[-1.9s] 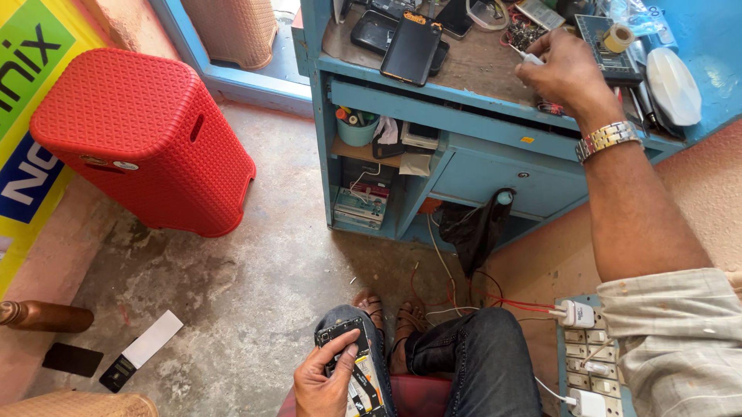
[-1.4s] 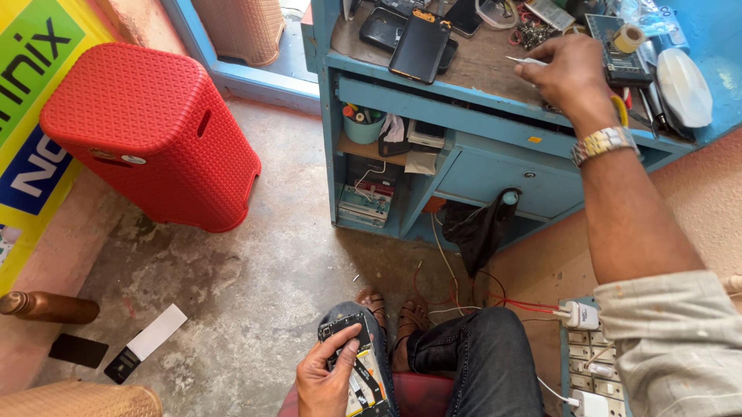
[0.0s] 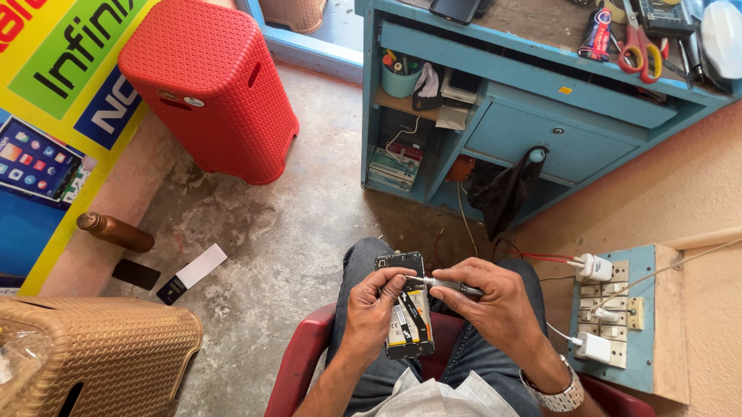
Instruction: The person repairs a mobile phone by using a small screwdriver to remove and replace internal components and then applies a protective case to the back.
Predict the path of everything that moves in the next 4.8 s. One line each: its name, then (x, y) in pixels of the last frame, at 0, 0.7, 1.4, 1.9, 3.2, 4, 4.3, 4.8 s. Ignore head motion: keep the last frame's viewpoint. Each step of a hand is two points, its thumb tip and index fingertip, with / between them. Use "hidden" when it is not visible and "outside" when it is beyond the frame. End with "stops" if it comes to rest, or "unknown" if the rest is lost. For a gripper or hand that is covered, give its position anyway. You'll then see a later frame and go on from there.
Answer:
opened smartphone with exposed battery: (405, 306) (403, 308) (401, 304) (402, 298) (396, 280) stops
left hand: (402, 278)/(414, 275) (405, 280)/(416, 275) (406, 279)/(409, 266) (407, 282)/(410, 266) (398, 282)/(408, 261) stops
right hand: (435, 294)/(435, 274) (437, 295)/(435, 275) (439, 297)/(441, 282) (430, 302)/(442, 274) (423, 296)/(429, 270) (426, 285)/(431, 252) (425, 284)/(431, 261) (430, 276)/(431, 265)

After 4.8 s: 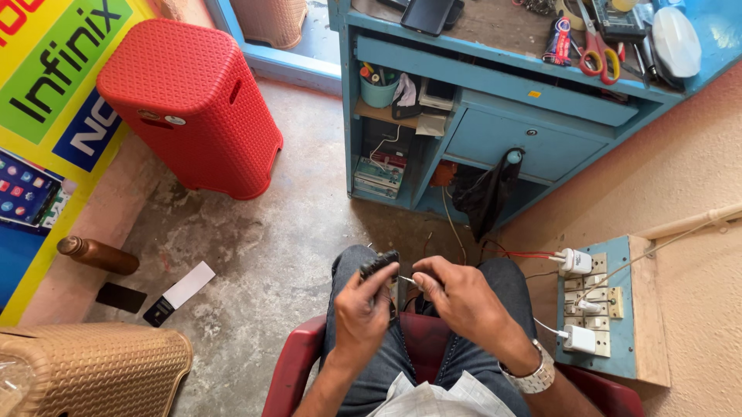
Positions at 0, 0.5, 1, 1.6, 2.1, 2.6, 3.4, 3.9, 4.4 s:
opened smartphone with exposed battery: (384, 279) (385, 297) (390, 301) (402, 307) (400, 295) (387, 289) (378, 283) (386, 280) (371, 301)
small precision screwdriver: (422, 286) (434, 294) (437, 288) (443, 283) (444, 284) (510, 222) (532, 37) (470, 187) (393, 287)
left hand: (389, 282)/(395, 262) (381, 274)/(385, 257) (390, 283)/(393, 267) (398, 286)/(395, 257) (389, 272)/(406, 259) (380, 263)/(391, 254) (371, 256)/(373, 243) (380, 259)/(391, 246) (366, 287)/(375, 271)
right hand: (416, 278)/(416, 268) (411, 300)/(408, 290) (414, 285)/(417, 300) (430, 271)/(415, 287) (423, 278)/(416, 286) (502, 227)/(502, 197) (519, 35)/(527, 29) (458, 188)/(465, 175) (401, 304)/(391, 284)

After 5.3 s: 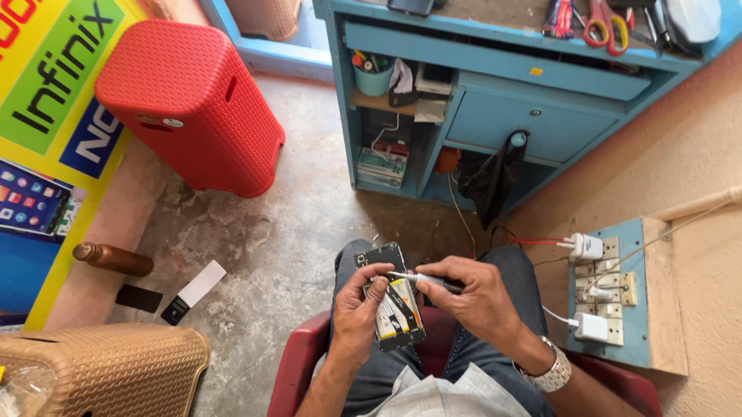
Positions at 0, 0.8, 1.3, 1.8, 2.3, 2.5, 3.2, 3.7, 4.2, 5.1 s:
opened smartphone with exposed battery: (391, 298) (393, 304) (393, 302) (392, 305) (392, 302) (392, 299) (388, 288) (387, 280) (386, 277) (389, 271)
left hand: (383, 281)/(391, 270) (393, 285)/(398, 279) (397, 286)/(401, 277) (398, 288)/(402, 277) (398, 291)/(404, 278) (395, 291)/(404, 276) (391, 293)/(398, 275) (387, 289)/(396, 267) stops
right hand: (422, 286)/(417, 273) (429, 290)/(429, 275) (430, 292)/(428, 275) (433, 285)/(432, 269) (415, 286)/(415, 269) (413, 287)/(413, 271) (411, 275)/(413, 264) (411, 281)/(414, 256) (411, 271)/(413, 264) (418, 268)/(416, 246)

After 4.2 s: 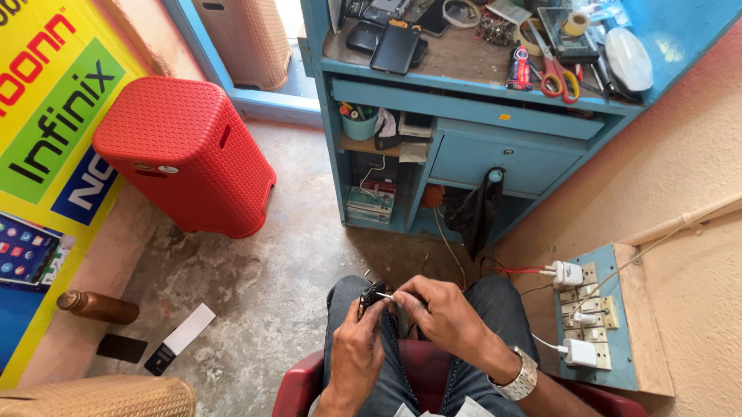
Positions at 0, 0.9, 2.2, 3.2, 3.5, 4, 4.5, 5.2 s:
opened smartphone with exposed battery: (373, 306) (375, 300) (381, 321) (362, 326) (362, 309) (365, 314) stops
small precision screwdriver: (402, 300) (406, 296) (419, 281) (488, 62) (456, 140) (407, 302) stops
left hand: (374, 320)/(384, 298) (376, 318)/(387, 294) (384, 300)/(386, 283) (354, 311)/(360, 302) (360, 301)/(352, 276) (365, 302)/(368, 292) (362, 298)/(372, 294) (366, 302)/(373, 299)
right hand: (396, 299)/(398, 293) (402, 295)/(400, 274) (410, 284)/(416, 278) (474, 58)/(479, 50) (456, 149)/(459, 140) (400, 311)/(399, 294) stops

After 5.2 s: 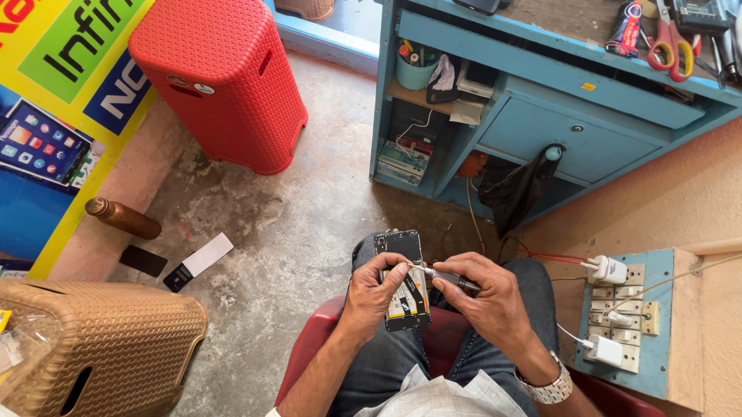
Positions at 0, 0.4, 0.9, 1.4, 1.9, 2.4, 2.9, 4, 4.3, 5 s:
small precision screwdriver: (449, 278) (449, 279) (454, 279) (446, 278) (436, 275) (433, 274) (433, 275) (430, 276) (431, 277) (462, 244)
left hand: (404, 267)/(410, 265) (404, 267)/(411, 266) (406, 273)/(411, 251) (409, 273)/(413, 247) (403, 273)/(376, 222) (400, 274)/(364, 224) (400, 275)/(367, 225) (396, 277)/(369, 227) (397, 276)/(371, 226) (395, 267)/(357, 222)
right hand: (437, 283)/(436, 265) (439, 286)/(436, 268) (443, 282)/(445, 268) (433, 281)/(432, 264) (424, 290)/(428, 269) (422, 276)/(429, 267) (422, 275)/(426, 253) (419, 267)/(422, 246) (416, 277)/(419, 244) (453, 249)/(457, 234)

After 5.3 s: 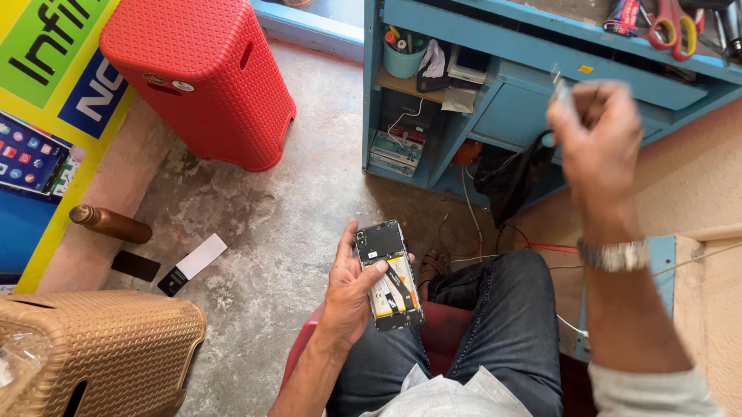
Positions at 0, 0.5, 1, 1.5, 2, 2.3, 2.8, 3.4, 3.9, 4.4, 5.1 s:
right hand: (555, 108)/(573, 99) (571, 7)/(582, 9) (462, 184)/(459, 178) (418, 285)/(412, 282) (424, 256)/(420, 284) (426, 251)/(422, 264) (421, 255)/(414, 255) (417, 259)/(416, 258) (411, 272)/(408, 253) (418, 283)/(407, 249) (421, 302)/(408, 254)

